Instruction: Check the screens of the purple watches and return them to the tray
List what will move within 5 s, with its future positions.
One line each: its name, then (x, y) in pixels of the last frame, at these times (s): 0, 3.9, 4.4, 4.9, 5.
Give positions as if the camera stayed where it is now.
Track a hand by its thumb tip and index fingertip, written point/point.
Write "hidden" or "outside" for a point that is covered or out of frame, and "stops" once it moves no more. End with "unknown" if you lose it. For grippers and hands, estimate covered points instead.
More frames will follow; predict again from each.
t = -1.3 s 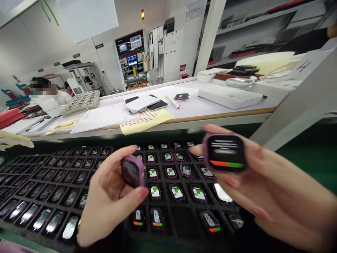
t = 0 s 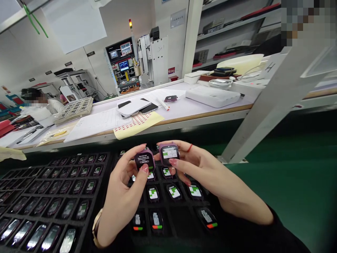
purple smartwatch: (144, 161) hidden hidden (123, 178) (128, 168)
purple smartwatch: (170, 153) (173, 145) (173, 147) (170, 150) (169, 151)
right hand: (164, 158)/(156, 145) (171, 148)/(165, 136) (170, 148)/(163, 139) (168, 154)/(158, 141) (168, 153)/(158, 141)

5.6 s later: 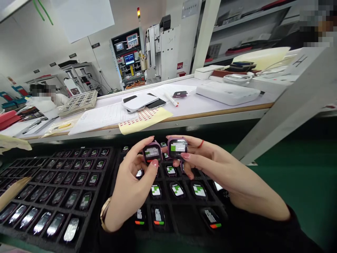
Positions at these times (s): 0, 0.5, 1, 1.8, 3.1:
left hand: (157, 159)/(152, 138) (152, 153)/(153, 138) (158, 159)/(152, 136) (156, 158)/(150, 136) (155, 153)/(152, 138)
right hand: (176, 149)/(167, 138) (176, 149)/(166, 138) (175, 148)/(164, 137) (173, 156)/(163, 139) (170, 155)/(161, 140)

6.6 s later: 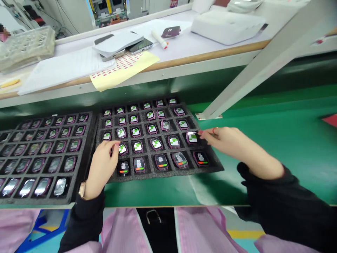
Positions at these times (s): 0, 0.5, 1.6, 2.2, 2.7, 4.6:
purple smartwatch: (122, 149) (122, 149) (121, 102) (130, 97) (133, 97) hidden
purple smartwatch: (192, 138) (190, 140) (149, 92) (152, 90) (154, 94) hidden
left hand: (118, 145)/(121, 143) (117, 145)/(120, 147) (121, 95)/(123, 82) (132, 103)/(132, 80) (131, 96)/(135, 79) unknown
right hand: (200, 131)/(201, 139) (192, 131)/(195, 139) (146, 82)/(140, 88) (149, 93)/(142, 86) (145, 92)/(141, 92) unknown

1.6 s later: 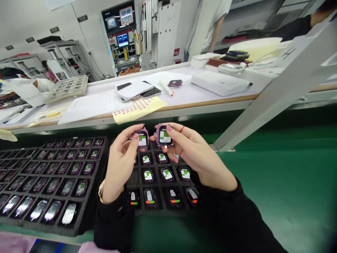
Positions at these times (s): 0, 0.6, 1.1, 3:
purple smartwatch: (141, 139) (149, 136) (151, 137) hidden
left hand: (142, 135)/(144, 125) (150, 141)/(150, 124) (150, 136)/(153, 124) unknown

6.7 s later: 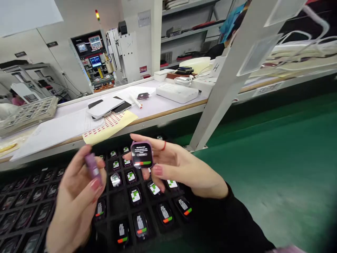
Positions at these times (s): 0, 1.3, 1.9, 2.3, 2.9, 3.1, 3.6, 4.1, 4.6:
right hand: (145, 166)/(130, 135) (134, 152)/(133, 145) (140, 138)/(131, 141) (140, 137)/(130, 142) (136, 162)/(127, 144) (136, 162)/(128, 144) (135, 153)/(129, 143) (134, 155)/(128, 144) (133, 163)/(129, 143)

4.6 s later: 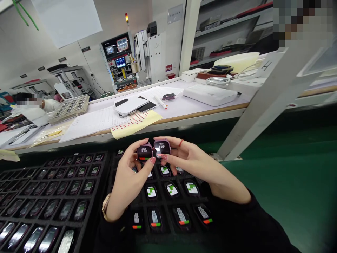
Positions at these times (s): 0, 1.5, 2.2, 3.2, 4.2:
purple smartwatch: (145, 152) (145, 182) hidden hidden hidden
purple smartwatch: (152, 192) (152, 192) (153, 192) (148, 159) (143, 156)
purple smartwatch: (192, 187) (192, 187) (188, 175) (163, 149) (163, 148)
left hand: (153, 157)/(146, 141) (148, 185)/(150, 181) (149, 183)/(152, 187) (141, 153)/(147, 147) (146, 154)/(146, 145)
right hand: (159, 156)/(153, 139) (193, 178)/(192, 183) (184, 164)/(186, 171) (160, 144)/(153, 140) (158, 148)/(152, 139)

